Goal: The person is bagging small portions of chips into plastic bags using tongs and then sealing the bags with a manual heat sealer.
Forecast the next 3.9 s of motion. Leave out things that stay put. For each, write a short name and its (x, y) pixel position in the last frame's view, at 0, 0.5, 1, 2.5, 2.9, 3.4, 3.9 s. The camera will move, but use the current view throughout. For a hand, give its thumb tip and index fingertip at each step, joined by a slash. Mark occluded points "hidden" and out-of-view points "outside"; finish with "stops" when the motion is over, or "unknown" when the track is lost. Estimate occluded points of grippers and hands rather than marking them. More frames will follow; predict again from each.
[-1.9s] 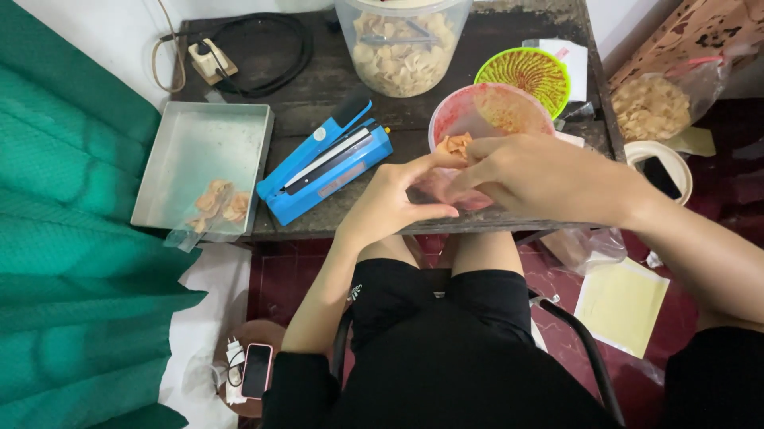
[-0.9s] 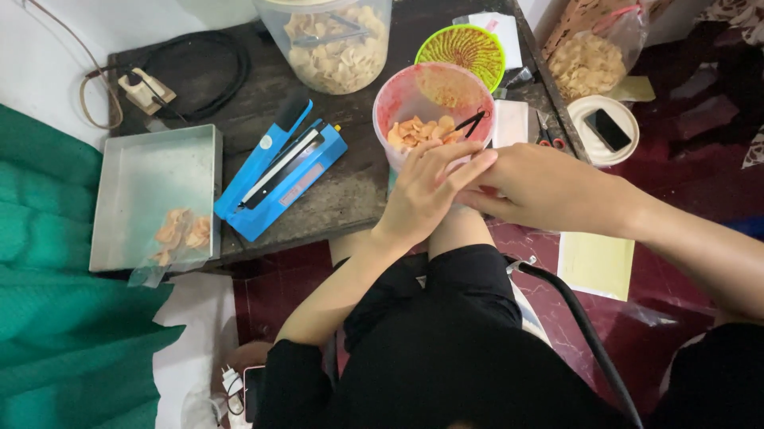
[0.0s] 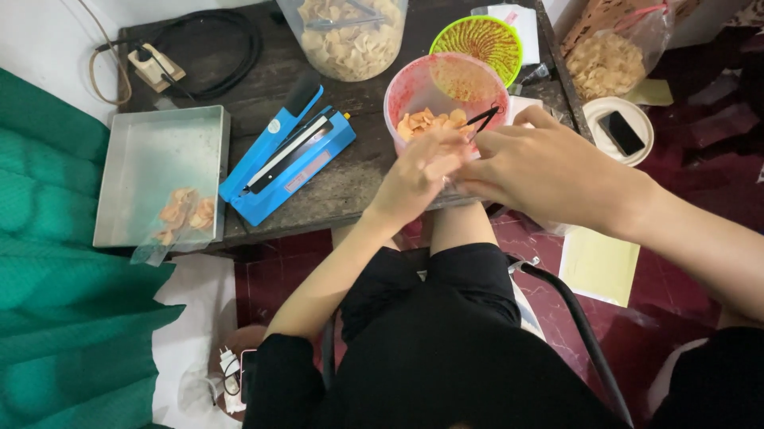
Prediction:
small clear plastic bag: (454, 179) (442, 102) (451, 69) (444, 71) (434, 71) (437, 61) (450, 76)
black-handled metal tongs: (480, 120) (480, 120) hidden (444, 137) (460, 99) outside outside
curled orange chip: hidden hidden hidden hidden hidden (494, 8) (466, 47)
left hand: (457, 161)/(462, 158) (429, 106)/(447, 82) (452, 63)/(459, 55) (453, 70)/(446, 48) (450, 74)/(443, 48) (453, 74)/(432, 30) (468, 97)/(453, 38)
right hand: (477, 184)/(475, 183) (499, 86)/(499, 71) (472, 116)/(460, 96) (469, 112)/(477, 105) (481, 94)/(486, 93) outside outside

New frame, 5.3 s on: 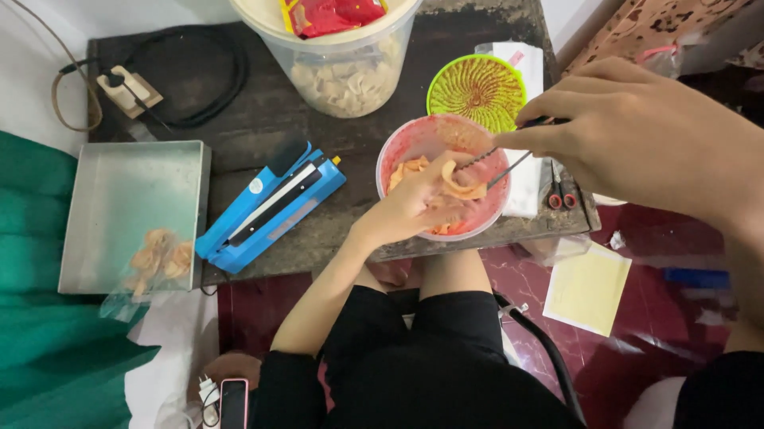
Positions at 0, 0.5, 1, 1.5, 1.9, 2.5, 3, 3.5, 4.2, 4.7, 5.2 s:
small clear plastic bag: (450, 197) (449, 205) (452, 230) (442, 265) (420, 305) (432, 319) (433, 289) (425, 238) (413, 157) (407, 150) (407, 175)
black-handled metal tongs: (507, 149) (522, 163) (535, 204) (496, 278) (448, 333) (451, 324) (465, 324) (537, 203) hidden hidden (501, 136)
curled orange chip: (461, 184) (459, 192) (458, 231) (437, 285) (413, 313) (419, 328) (423, 296) (415, 242) (403, 163) (396, 155) (401, 179)
left hand: (471, 214)/(478, 175) (474, 221)/(482, 195) (481, 252)/(488, 211) (477, 293)/(482, 245) (466, 332)/(463, 284) (471, 341)/(459, 275) (463, 314)/(472, 266) (454, 258)/(459, 242) (443, 175)/(438, 142) (436, 166)/(430, 138) (434, 196)/(430, 165)
right hand: (557, 145)/(498, 143) (571, 150)/(508, 156) (602, 160)/(542, 183) (535, 254)/(502, 259) (498, 305)/(482, 317) (499, 303)/(451, 301) (531, 300)/(501, 311) (553, 217)/(540, 191) (448, 175)/(452, 165) (435, 169)/(438, 169) (515, 137)/(508, 124)

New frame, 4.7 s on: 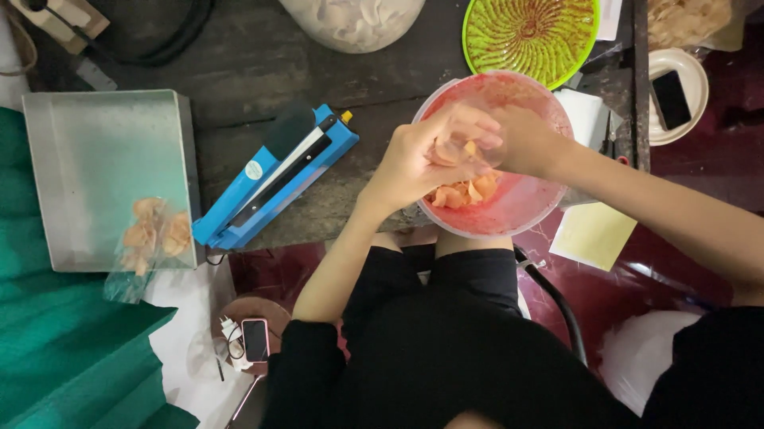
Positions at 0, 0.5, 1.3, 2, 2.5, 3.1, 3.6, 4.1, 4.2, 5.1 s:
small clear plastic bag: (462, 145) (464, 191) (493, 248) (446, 156) (446, 144) (437, 179) (444, 180) (451, 155) (456, 153) (485, 222)
black-handled metal tongs: hidden (593, 123) (689, 213) hidden hidden (497, 128) hidden hidden hidden (643, 233)
curled orange chip: (445, 153) (456, 196) hidden hidden hidden hidden hidden hidden hidden hidden
small pale orange chip: hidden (510, 143) (491, 244) (439, 156) (436, 143) (428, 175) (435, 178) (441, 152) (446, 150) hidden
left hand: (501, 173)/(497, 132) (499, 220)/(497, 180) (526, 272)/(528, 235) (489, 167)/(481, 145) (494, 170)/(488, 130) (483, 188)/(475, 166) (489, 191)/(483, 168) (495, 166)/(487, 133) (498, 171)/(492, 137) (518, 245)/(504, 209)
right hand: (479, 136)/(481, 134) (615, 127)/(607, 105) (722, 233)/(731, 196) (480, 123)/(465, 119) (453, 126)/(469, 136) (516, 119)/(511, 119) (466, 124)/(482, 139) (471, 140)/(480, 142) (473, 140)/(482, 141) (664, 241)/(656, 212)

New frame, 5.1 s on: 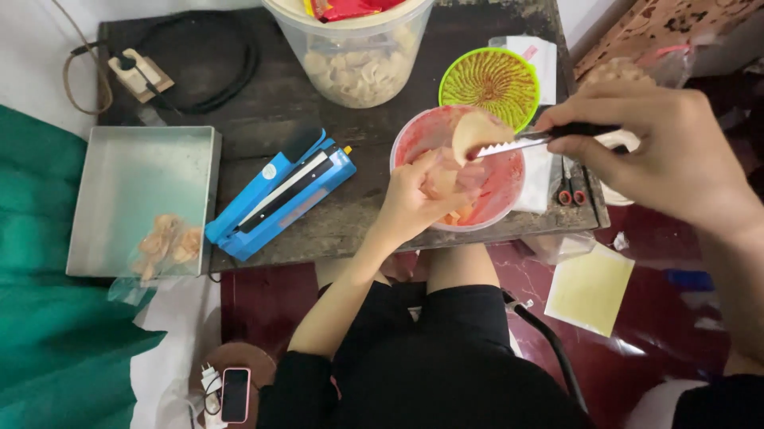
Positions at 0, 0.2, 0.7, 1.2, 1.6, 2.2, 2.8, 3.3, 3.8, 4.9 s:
small clear plastic bag: (448, 179) (443, 194) (440, 210) (470, 224) (469, 237) (454, 245) (451, 248) (456, 252) (447, 245) (450, 139)
black-handled metal tongs: (540, 138) (531, 160) (524, 195) (541, 203) (528, 214) (506, 219) (498, 223) (491, 226) (472, 221) (464, 191)
large round orange chip: (477, 135) (469, 167) (446, 214) (473, 229) (470, 241) (453, 253) (448, 257) (449, 252) (438, 249) (446, 140)
left hand: (474, 194)/(462, 169) (478, 213)/(443, 196) (476, 236)/(457, 197) (500, 252)/(496, 200) (506, 264)/(505, 215) (492, 267)/(490, 228) (487, 275)/(493, 232) (488, 270)/(493, 228) (479, 264)/(485, 222) (483, 144)/(471, 102)
right hand: (553, 141)/(543, 121) (553, 170)/(540, 154) (572, 210)/(544, 199) (621, 218)/(569, 207) (603, 239)/(562, 223) (583, 229)/(547, 239) (571, 234)/(539, 241) (526, 227)/(550, 251) (549, 204)/(533, 239) (459, 150)/(454, 142)

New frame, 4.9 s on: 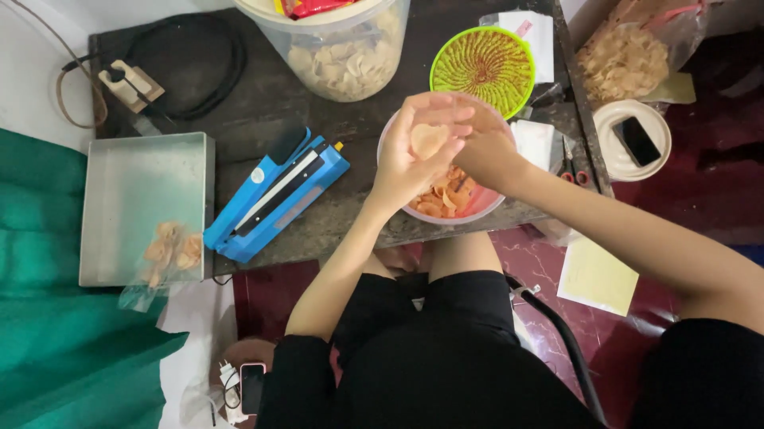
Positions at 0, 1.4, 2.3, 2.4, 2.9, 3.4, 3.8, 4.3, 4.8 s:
small clear plastic bag: (432, 138) (323, 268) (266, 283) (268, 281) (274, 262) (276, 233) (303, 235) (308, 214) (300, 206)
black-handled metal tongs: (461, 184) (480, 157) stops
curled orange chip: hidden (334, 297) (275, 314) (273, 309) (285, 294) (289, 259) (311, 252) (316, 231) (309, 221)
large round orange chip: (427, 139) (314, 251) (264, 265) (268, 262) (270, 246) (272, 221) (285, 209) (298, 197) (288, 186)
left hand: (466, 141)/(451, 98) (275, 272)/(276, 238) (223, 273)/(214, 262) (229, 271)/(219, 261) (218, 250)/(219, 237) (258, 236)/(238, 217) (276, 222)/(262, 204) (292, 207)/(277, 189) (252, 218)/(261, 202)
right hand: (451, 144)/(446, 135) (320, 246)/(328, 248) (257, 257)/(261, 256) (255, 254)/(259, 249) (263, 225)/(269, 228) (259, 193)/(265, 193) (289, 229)/(286, 218) (283, 212)/(281, 200) (280, 201)/(276, 192)

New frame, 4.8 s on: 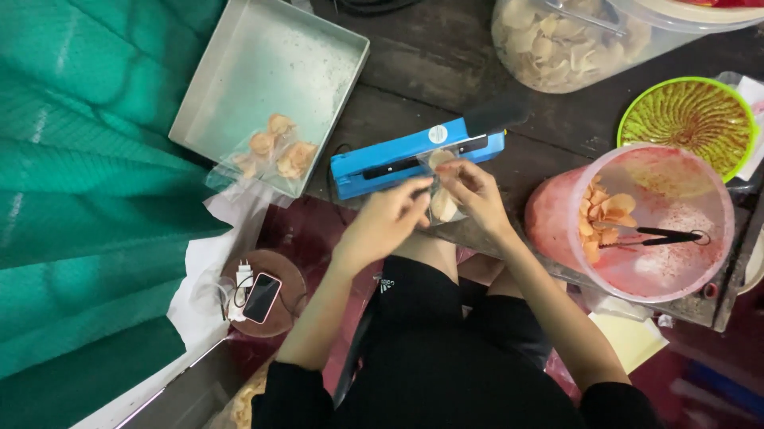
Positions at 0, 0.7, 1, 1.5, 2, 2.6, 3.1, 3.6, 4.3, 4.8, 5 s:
left hand: (429, 197)/(436, 178) (421, 109)/(406, 110) (424, 109)/(407, 108) (424, 109)/(413, 108) (425, 108)/(414, 102) (425, 105)/(417, 110) (425, 119)/(413, 120) (423, 124)/(413, 123) (415, 196)/(423, 192) (431, 194)/(442, 188) (430, 187)/(442, 182)
right hand: (439, 179)/(438, 167) (440, 176)/(439, 167) (442, 176)/(440, 166) (476, 175)/(465, 162) (465, 55)/(458, 47) (454, 62)/(459, 74) (455, 64)/(460, 73) (462, 68)/(466, 74) (480, 164)/(471, 175) (444, 180)/(450, 185) (446, 181)/(452, 184)

